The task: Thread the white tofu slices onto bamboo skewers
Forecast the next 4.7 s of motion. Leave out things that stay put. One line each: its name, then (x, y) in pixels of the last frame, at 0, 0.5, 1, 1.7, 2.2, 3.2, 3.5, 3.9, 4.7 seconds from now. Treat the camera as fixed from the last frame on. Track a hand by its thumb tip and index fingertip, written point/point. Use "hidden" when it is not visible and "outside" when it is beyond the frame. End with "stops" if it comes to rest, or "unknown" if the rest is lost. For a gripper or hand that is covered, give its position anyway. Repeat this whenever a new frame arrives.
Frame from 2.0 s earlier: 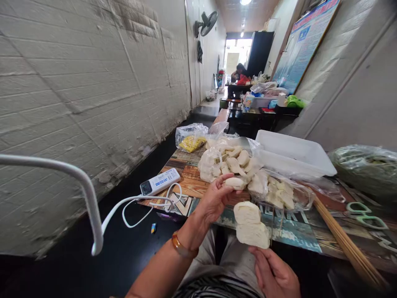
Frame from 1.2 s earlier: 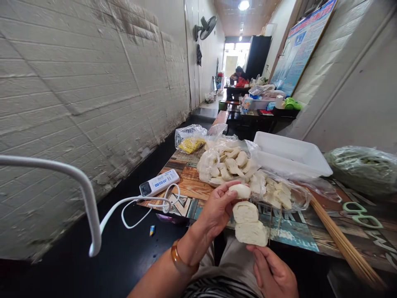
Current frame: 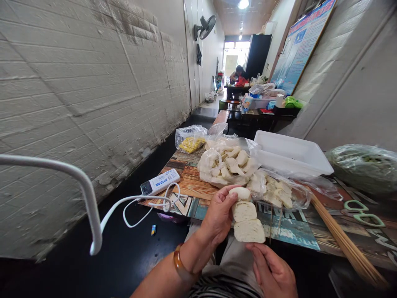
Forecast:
bamboo skewer with tofu slices: (247, 223) (248, 223) (248, 225) (247, 226) (250, 228) (247, 222) (255, 224) (266, 226) (283, 200)
white tofu slice: (240, 194) (242, 195) (242, 196) (238, 201) (242, 203) (245, 195) (252, 198) (263, 198) (278, 182)
left hand: (241, 193)/(240, 187) (244, 195)/(242, 191) (237, 192)/(241, 191) (246, 200)/(243, 194) (250, 203)/(248, 198) (245, 194)/(253, 195) (257, 197)/(261, 199) (267, 197)/(271, 199) (266, 183)/(266, 178)
right hand: (251, 248)/(244, 250) (251, 247)/(245, 249) (252, 249)/(246, 252) (250, 249)/(244, 249) (251, 247)/(247, 255) (256, 250)/(246, 251) (261, 251)/(251, 255) (273, 250)/(262, 255) (291, 220)/(283, 224)

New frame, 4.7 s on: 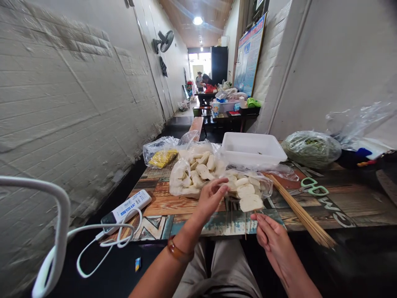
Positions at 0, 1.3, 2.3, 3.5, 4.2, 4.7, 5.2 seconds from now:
bamboo skewer with tofu slices: (249, 198) (240, 192) (232, 194) (241, 200) (247, 211) (240, 202) (228, 192)
white tofu slice: (242, 182) hidden hidden (234, 183) (236, 191) (232, 187) hidden
left hand: (229, 187)/(231, 182) (237, 208)/(236, 186) (230, 209)/(231, 194) (219, 192)/(221, 179) (216, 188)/(221, 180) (217, 192)/(223, 184) (229, 205)/(234, 194)
right hand: (256, 216)/(252, 221) (231, 204)/(236, 216) (229, 203)/(234, 217) (249, 226)/(245, 223) (261, 243)/(254, 236) (252, 227)/(248, 225) (231, 208)/(230, 212)

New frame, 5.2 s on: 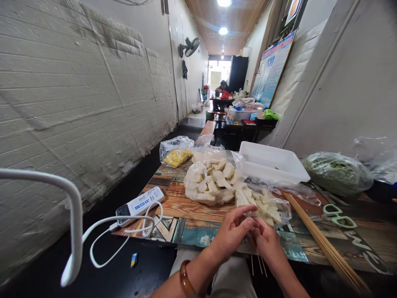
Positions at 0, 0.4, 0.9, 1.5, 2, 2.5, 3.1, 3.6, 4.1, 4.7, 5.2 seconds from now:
bundle of bamboo skewers: (321, 240) (321, 240) (321, 240) (314, 226) (330, 217) (308, 228) (294, 235) (291, 236) (347, 224) (311, 229) (315, 238)
single bamboo skewer: hidden hidden hidden hidden hidden hidden hidden hidden hidden (251, 236) (240, 237)
left hand: (255, 220)/(257, 207) (252, 232)/(253, 215) (248, 224)/(249, 210) (250, 235)/(250, 231) (251, 236)/(250, 234) (262, 253)/(260, 252) (259, 268)/(258, 271) (254, 274)/(257, 274) unknown
right hand: (249, 221)/(245, 225) (247, 226)/(247, 233) (240, 216)/(241, 208) (316, 233)/(320, 227) (326, 229)/(326, 228) (294, 231)/(293, 227) (273, 243)/(275, 239) (270, 247)/(273, 243) (316, 227)/(318, 217) (311, 228)/(306, 219) (260, 270)/(243, 255)

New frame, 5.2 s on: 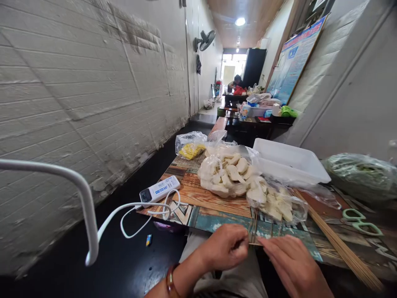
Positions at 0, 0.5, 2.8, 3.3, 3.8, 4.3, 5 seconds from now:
single bamboo skewer: (254, 225) (253, 224) hidden hidden hidden (245, 225) (247, 227)
white tofu slice: hidden hidden hidden (240, 179) (235, 180) (236, 196) (239, 200)
left hand: (242, 248)/(241, 251) (232, 188)/(231, 199) (229, 175)/(235, 169) (238, 180)/(243, 179) (235, 177)/(235, 176) (235, 194)/(234, 187) (241, 196)/(238, 194)
right hand: (273, 256)/(257, 241) (264, 245)/(255, 237) unknown

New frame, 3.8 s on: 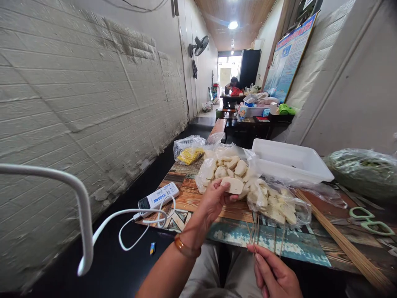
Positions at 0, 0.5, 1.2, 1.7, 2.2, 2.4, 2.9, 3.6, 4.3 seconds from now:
single bamboo skewer: hidden (246, 233) (247, 235) (247, 233) (247, 232) (248, 231) (251, 238) (261, 254) (263, 259)
white tofu slice: (233, 185) (234, 202) (237, 206) (237, 207) (240, 211) (241, 212) (242, 218) (254, 239) (257, 244)
left hand: (232, 182)/(233, 181) (234, 200)/(233, 192) (239, 202)/(236, 200) (239, 205)/(235, 200) (242, 210)/(238, 205) (241, 210)/(238, 202) (244, 214)/(245, 211) (258, 239)/(259, 230) (262, 245)/(263, 236)

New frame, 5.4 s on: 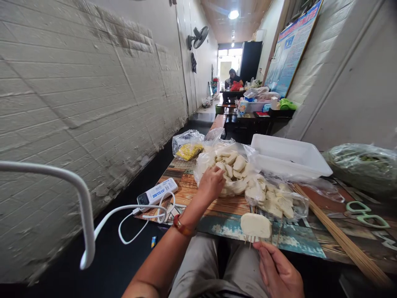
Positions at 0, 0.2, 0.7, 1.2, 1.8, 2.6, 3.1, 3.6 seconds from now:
single bamboo skewer: (255, 239) (255, 239) (256, 239) (253, 242) (246, 241) stops
white tofu slice: (256, 226) (256, 225) (257, 225) (252, 227) (244, 227) stops
white tofu slice: hidden (221, 170) (226, 171) (233, 193) (234, 198) (235, 199) (237, 202) (239, 205)
left hand: (223, 178)/(227, 175) (226, 187)/(228, 179) (227, 169)/(226, 174) (233, 189)/(237, 186) (236, 193)/(240, 194) (238, 196)/(241, 195) (239, 200)/(240, 196) (242, 205)/(241, 199)
right hand: (259, 248)/(252, 247) (259, 248)/(253, 248) (260, 248)/(253, 248) (256, 250)/(250, 252) (250, 249)/(243, 250) (249, 248)/(242, 248) (250, 248)/(242, 249) (250, 244)/(242, 246)

